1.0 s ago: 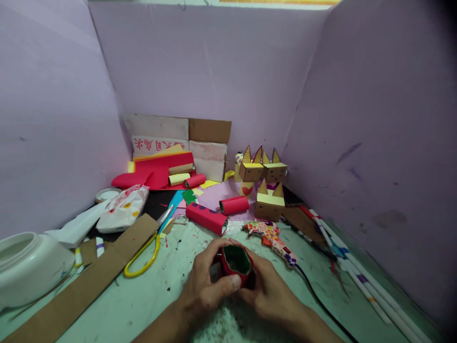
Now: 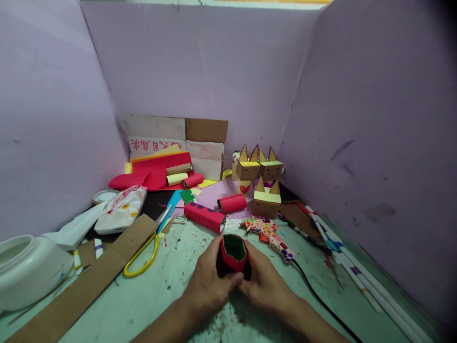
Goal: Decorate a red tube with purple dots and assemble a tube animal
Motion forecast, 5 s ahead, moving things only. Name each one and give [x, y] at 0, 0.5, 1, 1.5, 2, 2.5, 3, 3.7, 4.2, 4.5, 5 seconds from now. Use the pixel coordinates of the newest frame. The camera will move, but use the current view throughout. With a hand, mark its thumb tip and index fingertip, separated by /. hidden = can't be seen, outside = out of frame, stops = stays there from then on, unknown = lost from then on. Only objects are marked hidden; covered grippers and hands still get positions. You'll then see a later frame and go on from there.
red tube with purple heart: [233, 255] [231, 251] [235, 255] [240, 260] [241, 259] [226, 245] [237, 241] [228, 247] [230, 248] [230, 248] [222, 242]
floral patterned glue gun: [266, 234] [266, 234] [266, 234] [266, 234] [266, 234] [266, 234] [266, 234] [266, 234] [264, 232] [265, 234] [274, 221]
left hand: [243, 275]/[233, 242] [245, 271]/[238, 240] [248, 277]/[247, 240] [248, 276]/[244, 245] [244, 277]/[245, 259] [236, 255]/[232, 241] [238, 273]/[225, 231] [240, 267]/[231, 240] [235, 270]/[232, 241] [235, 272]/[234, 244] [226, 257]/[226, 233]
right hand: [233, 276]/[222, 248] [227, 275]/[226, 239] [239, 281]/[227, 237] [233, 277]/[232, 244] [232, 274]/[231, 241] [248, 247]/[234, 227] [227, 264]/[225, 230] [240, 267]/[241, 226] [263, 241]/[276, 250] [268, 239]/[275, 248] [272, 240]/[265, 231]

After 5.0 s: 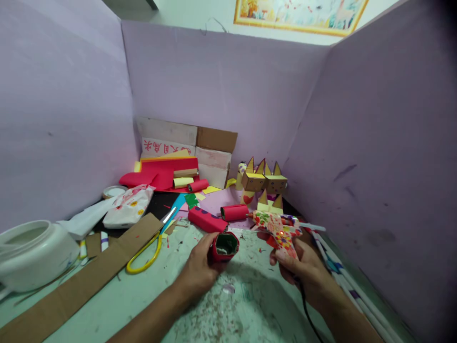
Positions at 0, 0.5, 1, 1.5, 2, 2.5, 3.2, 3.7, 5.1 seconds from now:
floral patterned glue gun: [279, 232] [270, 256] [264, 259] [265, 258] [266, 257] [263, 259] [263, 261] [267, 255] [278, 243]
left hand: [227, 263]/[229, 240] [218, 254]/[225, 237] [213, 260]/[226, 238] [211, 262]/[226, 238] [210, 263]/[226, 238] [212, 260]/[226, 238] [212, 261]/[226, 238] [210, 262]/[226, 238] [231, 267]/[230, 240]
right hand: [275, 250]/[268, 242] [271, 277]/[268, 285] [266, 280]/[256, 278] unknown

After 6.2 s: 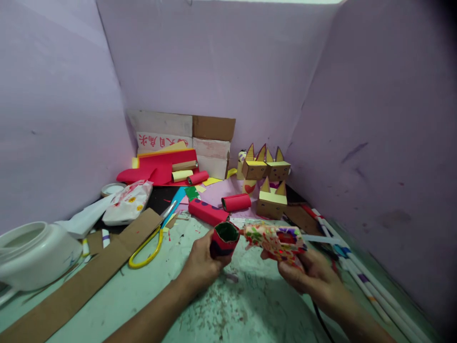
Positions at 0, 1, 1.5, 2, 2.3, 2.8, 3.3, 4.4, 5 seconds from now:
red tube with purple heart: [224, 241] [224, 239] [226, 239] [228, 239] [228, 240] [228, 238] [228, 240] [222, 232] [220, 231]
floral patterned glue gun: [276, 241] [274, 249] [271, 253] [270, 255] [269, 254] [269, 255] [268, 254] [269, 254] [273, 243]
left hand: [232, 258]/[231, 240] [230, 256]/[230, 233] [228, 257]/[234, 236] [227, 254]/[237, 238] [224, 251]/[234, 234] [216, 250]/[229, 228] [213, 250]/[227, 226] [219, 240]/[220, 221] [218, 243]/[218, 223]
right hand: [276, 259]/[265, 257] [274, 266]/[273, 276] [272, 271]/[274, 285] [271, 272]/[269, 279] [271, 275]/[273, 284] [269, 272]/[273, 286] [270, 272]/[271, 284] [270, 270]/[272, 281] [272, 261]/[278, 272]

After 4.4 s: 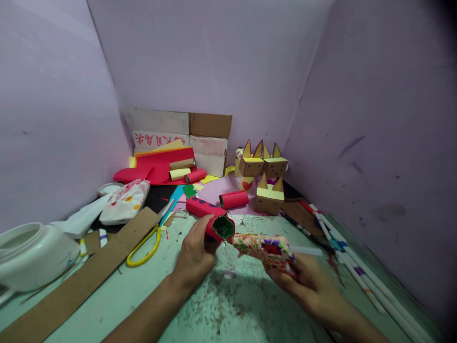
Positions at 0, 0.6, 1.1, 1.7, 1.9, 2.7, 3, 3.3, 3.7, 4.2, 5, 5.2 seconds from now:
red tube with purple heart: [219, 230] [217, 228] [218, 229] [219, 229] [218, 229] [207, 226] [206, 225] [207, 226] [218, 229] [235, 249] [241, 247] [241, 245]
floral patterned glue gun: [266, 250] [269, 239] [269, 239] [269, 240] [268, 241] [268, 227] [255, 232] [264, 247] stops
cardboard cat head with yellow top: [269, 198] [269, 198] [269, 198] [269, 198] [269, 198] [269, 198] [269, 198] [266, 198] [268, 196] [272, 191] [260, 205] [256, 208]
left hand: [216, 238]/[217, 218] [215, 241]/[215, 220] [216, 240]/[216, 220] [216, 238]/[216, 220] [215, 238]/[215, 219] [219, 234]/[211, 219] [217, 231]/[209, 220] [216, 233]/[208, 219] [222, 239]/[214, 218] [231, 249]/[235, 230] [240, 250]/[240, 234] [240, 252]/[241, 234]
right hand: [267, 266]/[268, 277] [268, 256]/[275, 268] [268, 257]/[279, 271] [268, 256]/[274, 268] [269, 257]/[277, 270] [264, 236]/[269, 247] [253, 234]/[267, 252] [275, 203]/[275, 181] [268, 203]/[274, 179] [291, 182]/[278, 183] [278, 194]/[265, 191] [275, 197]/[263, 192]

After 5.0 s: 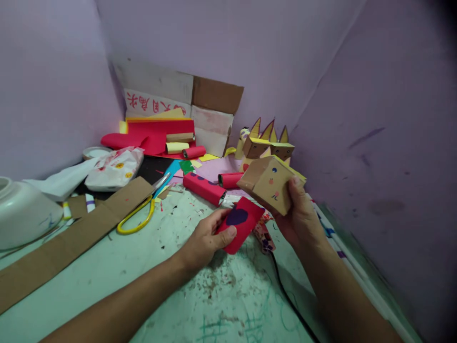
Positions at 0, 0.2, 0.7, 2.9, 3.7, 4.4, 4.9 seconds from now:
red tube with purple heart: [239, 224] [240, 222] [234, 218] [231, 231] [234, 226] [226, 214] [230, 212]
cardboard cat head with yellow top: [271, 183] [264, 186] [260, 185] [253, 195] [229, 191] [210, 179] [214, 181]
left hand: [241, 227]/[239, 213] [241, 228]/[239, 212] [242, 243]/[231, 213] [216, 237]/[221, 188] [226, 208]/[217, 177] [207, 190]/[196, 165] [213, 193]/[203, 167]
right hand: [291, 174]/[273, 171] [286, 177]/[270, 173] [282, 178]/[269, 174] [253, 213]/[258, 161] [216, 244]/[222, 203] [213, 235]/[217, 220] [219, 233]/[222, 219]

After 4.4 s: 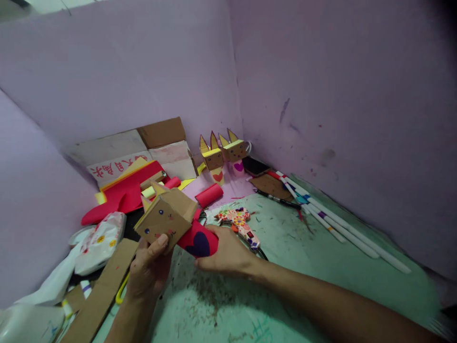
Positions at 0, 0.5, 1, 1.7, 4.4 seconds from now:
red tube with purple heart: [199, 240] [202, 236] [207, 239] [200, 249] [192, 273]
cardboard cat head with yellow top: [166, 220] [168, 220] [173, 219] [198, 203] [189, 228]
left hand: [166, 232]/[157, 211] [171, 232]/[162, 210] [181, 231]/[174, 207] unknown
right hand: [195, 265]/[197, 247] [202, 260]/[202, 244] [202, 259]/[202, 243] [185, 257]/[192, 237] [184, 255]/[192, 186]

